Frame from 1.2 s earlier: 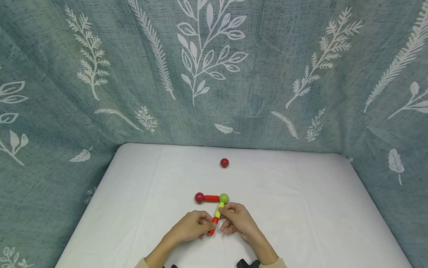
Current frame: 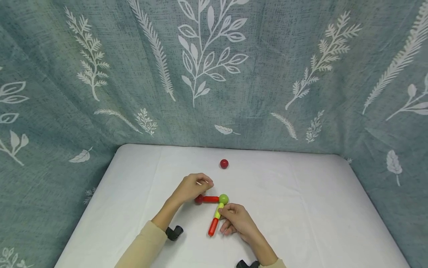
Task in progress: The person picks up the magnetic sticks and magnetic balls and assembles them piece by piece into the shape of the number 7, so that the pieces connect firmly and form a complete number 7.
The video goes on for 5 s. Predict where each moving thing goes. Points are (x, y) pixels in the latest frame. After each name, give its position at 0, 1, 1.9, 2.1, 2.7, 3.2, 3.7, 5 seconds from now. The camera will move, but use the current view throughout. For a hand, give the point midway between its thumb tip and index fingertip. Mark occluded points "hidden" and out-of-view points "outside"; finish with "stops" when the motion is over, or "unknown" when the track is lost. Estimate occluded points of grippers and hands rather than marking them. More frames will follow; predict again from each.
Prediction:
red magnetic ball: (224, 164) (225, 163) (228, 162) (225, 169) (209, 206) (205, 240) stops
left hand: (217, 182) (230, 160) (234, 160) (231, 166) (216, 203) (212, 236) (215, 239) (205, 206)

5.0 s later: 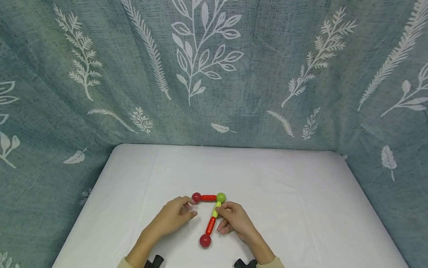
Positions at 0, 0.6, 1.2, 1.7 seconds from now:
red magnetic ball: (205, 240) (205, 240) (221, 223) (223, 212)
magnetic stick and ball assembly: (217, 207) (218, 208) (231, 193) (234, 184)
left hand: (203, 206) (204, 197) (217, 183) (221, 174)
right hand: (221, 207) (222, 208) (235, 194) (238, 186)

